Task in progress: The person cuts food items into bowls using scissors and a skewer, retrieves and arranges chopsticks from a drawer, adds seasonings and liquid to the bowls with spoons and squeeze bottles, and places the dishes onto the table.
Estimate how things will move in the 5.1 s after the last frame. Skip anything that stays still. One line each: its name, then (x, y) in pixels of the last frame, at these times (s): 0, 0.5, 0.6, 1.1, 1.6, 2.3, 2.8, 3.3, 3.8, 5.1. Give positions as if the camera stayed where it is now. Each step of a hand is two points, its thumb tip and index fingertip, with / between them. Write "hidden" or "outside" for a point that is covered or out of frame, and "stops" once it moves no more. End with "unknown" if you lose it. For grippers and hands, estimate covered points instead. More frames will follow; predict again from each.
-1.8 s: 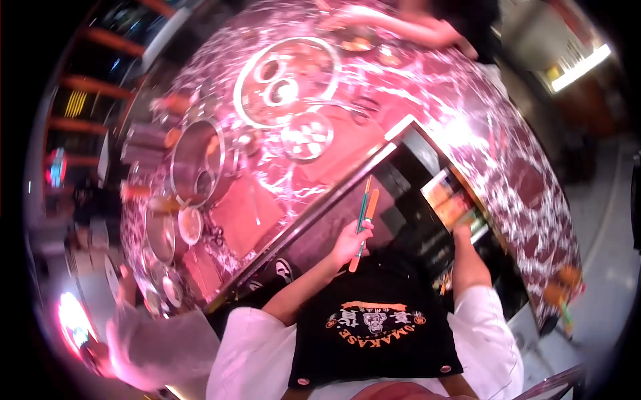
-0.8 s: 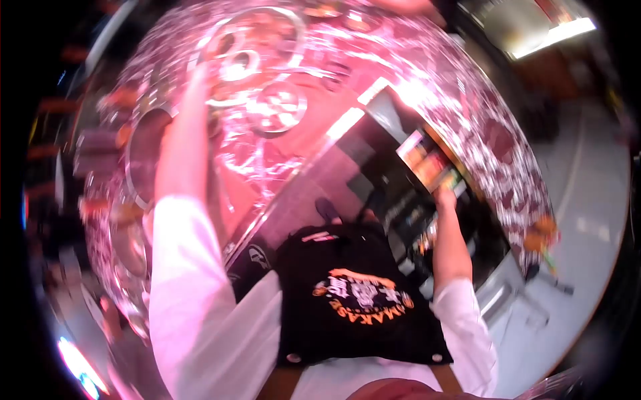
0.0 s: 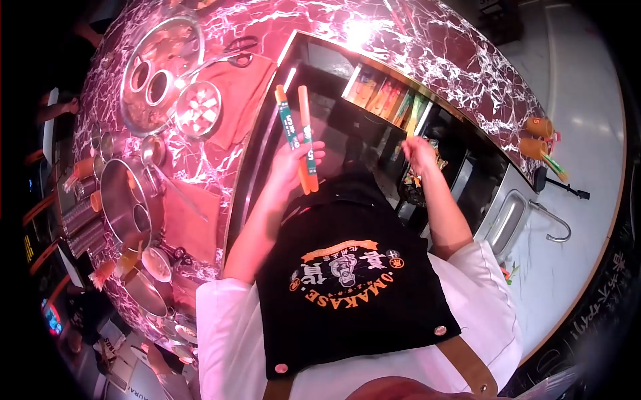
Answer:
bunch of flat wooden sticks with green labels: (298, 140) (305, 137) (304, 138) (280, 142) (278, 141) (263, 136) (256, 139) (261, 134) (256, 142) (331, 133)
pale wooden stick with green label: hidden hidden hidden (388, 137) (318, 131) (287, 125) (274, 132) (282, 118) (284, 117) hidden
left hand: (309, 144)/(312, 133) (314, 140)/(312, 132) (312, 143)/(309, 133) (288, 145)/(289, 133) (286, 148)/(286, 135) (271, 140)/(272, 128) (265, 141)/(267, 129) (269, 143)/(277, 136) (265, 153)/(276, 136) (313, 139)/(315, 150)
right hand: (408, 138)/(408, 140) (393, 113)/(399, 118) (397, 113)/(401, 118) (383, 144)/(378, 150) (320, 172)/(322, 164) (298, 165)/(298, 158) (269, 132)/(267, 134) (270, 125)/(273, 125) (267, 125)/(273, 124) (315, 124)/(317, 129)

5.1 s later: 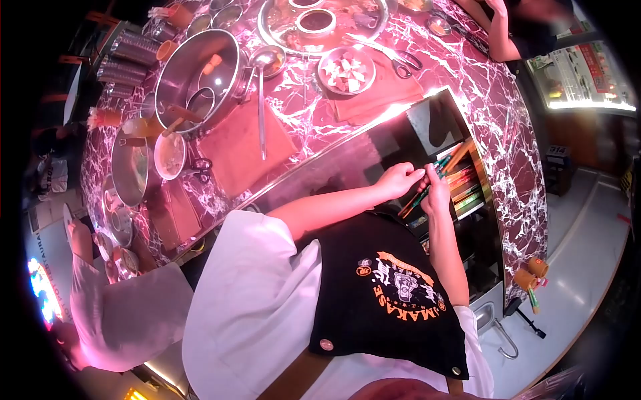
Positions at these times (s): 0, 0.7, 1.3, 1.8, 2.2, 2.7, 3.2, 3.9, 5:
bunch of flat wooden sticks with green labels: (436, 178) (439, 163) (437, 159) (431, 162) (414, 154) (416, 138) (448, 156) (136, 22) (160, 35)
left hand: (421, 173)/(413, 180) (441, 184)/(435, 185) (444, 180)/(438, 183) (435, 184)/(431, 184) (419, 172)/(418, 175) (422, 164)/(421, 161) (445, 186)/(434, 184) (198, 180)/(198, 177) (320, 89)/(313, 83)
right hand: (431, 163)/(427, 168) (469, 198)/(467, 195) (461, 198)/(460, 198) (460, 198)/(458, 200) (461, 188)/(455, 193) (412, 189)/(411, 190) (448, 142)/(447, 143) (126, 27)/(137, 17) outside

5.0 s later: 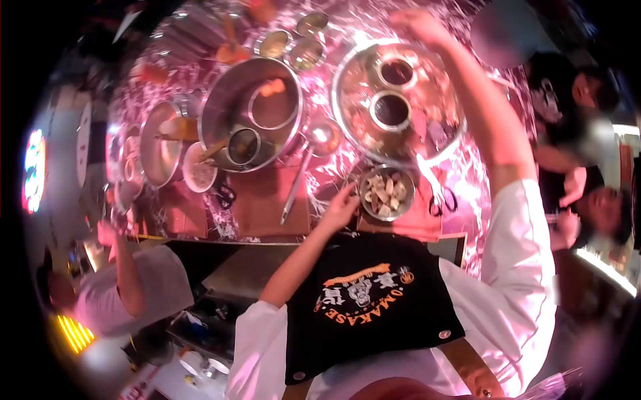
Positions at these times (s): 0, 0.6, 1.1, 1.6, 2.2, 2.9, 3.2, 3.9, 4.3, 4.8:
small steel bowl of cut food: (386, 193) (380, 193) (356, 182) (359, 175) (348, 188) (341, 156) (328, 95) (302, 65) (294, 72) (293, 74)
metal herb spoon: hidden (325, 19) (319, 27) (315, 27) (322, 30) (319, 22) (319, 22) (277, 28) (286, 32) (307, 19)
left hand: (356, 199)/(355, 185) (359, 202)/(355, 182) (337, 199)/(327, 182) (339, 192)/(331, 175) (330, 205)/(320, 192) (321, 176)/(311, 162) (310, 114)/(301, 102) (291, 82)/(282, 74) (282, 89)/(273, 83) (283, 94)/(271, 85)
right hand: (392, 20)/(391, 18) (336, 25)/(340, 5) (326, 30)/(325, 23) (320, 34)/(323, 30) (322, 37)/(325, 28) (323, 14)/(325, 12) (323, 15)/(325, 13) (285, 23)/(286, 18) (288, 32)/(287, 29) (329, 14)/(328, 10)

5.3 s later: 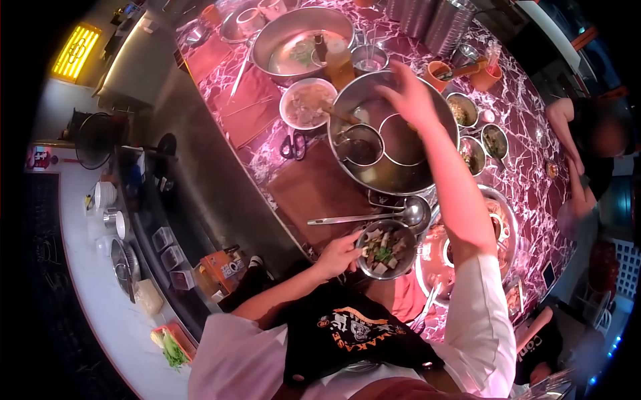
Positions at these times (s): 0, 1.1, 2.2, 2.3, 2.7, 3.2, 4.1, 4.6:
small steel bowl of cut food: (386, 249) (337, 195) (334, 193) (334, 193) (334, 193) (334, 193) (409, 236) (465, 227)
squeeze bottle of amber liquid: (339, 65) (353, 252) (459, 182) stops
left hand: (361, 251)/(366, 229) (312, 189)/(320, 177) (302, 225)/(302, 218) (314, 228)/(312, 219) (312, 235)/(309, 229) (312, 217)/(312, 217) (386, 241)/(391, 221) (453, 228)/(459, 211)
right hand: (377, 88)/(392, 63) (343, 243)/(368, 234) (450, 185)/(469, 171) (448, 186)/(470, 173) (340, 251)/(344, 233) (460, 257)/(461, 259) (505, 247)/(505, 245) (509, 257)/(504, 255)

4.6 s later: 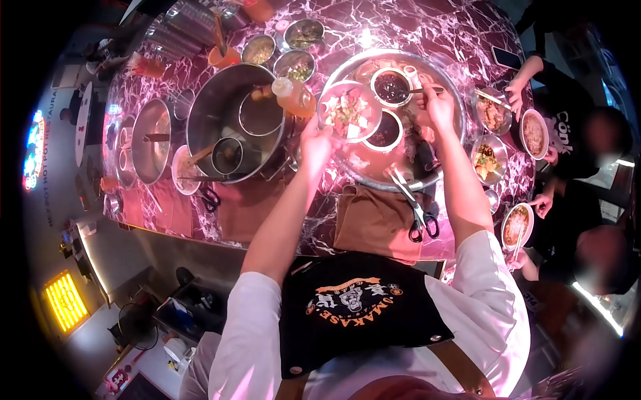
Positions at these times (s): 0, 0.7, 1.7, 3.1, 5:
small steel bowl of cut food: (349, 112) (375, 92) (345, 93) (365, 85) hidden
small metal sauce ladle: (414, 91) (399, 75) (410, 92) (389, 79) hidden
left hand: (331, 127)/(325, 110) (357, 108)/(350, 94) (329, 109)/(326, 96) (349, 99)/(340, 84) (347, 50)/(356, 32)
right hand: (426, 84)/(421, 89) (426, 84)/(422, 77) (405, 88)/(404, 92) (413, 82)/(409, 78) (402, 125)/(406, 117)

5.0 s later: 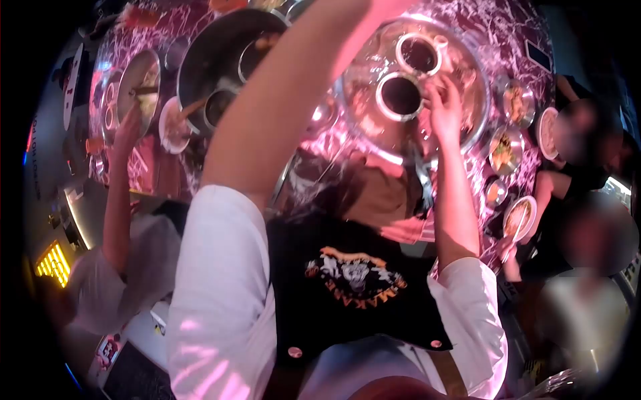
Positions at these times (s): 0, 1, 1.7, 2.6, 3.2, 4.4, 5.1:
black-handled scissors: (425, 185) (426, 192) (411, 219) (426, 198) (430, 202) hidden (415, 213)
left hand: (418, 2)/outside (345, 217)/(355, 199) (254, 275)/(256, 273) (251, 229)/(249, 223) (191, 212)/(195, 204) (287, 232)/(286, 228) (287, 280)/(290, 279)
right hand: (433, 98)/(437, 90) (428, 211)/(438, 200) (414, 226)/(410, 225) (419, 221)/(435, 213) (416, 229)/(437, 217) (372, 217)/(372, 210) (362, 210)/(368, 204)

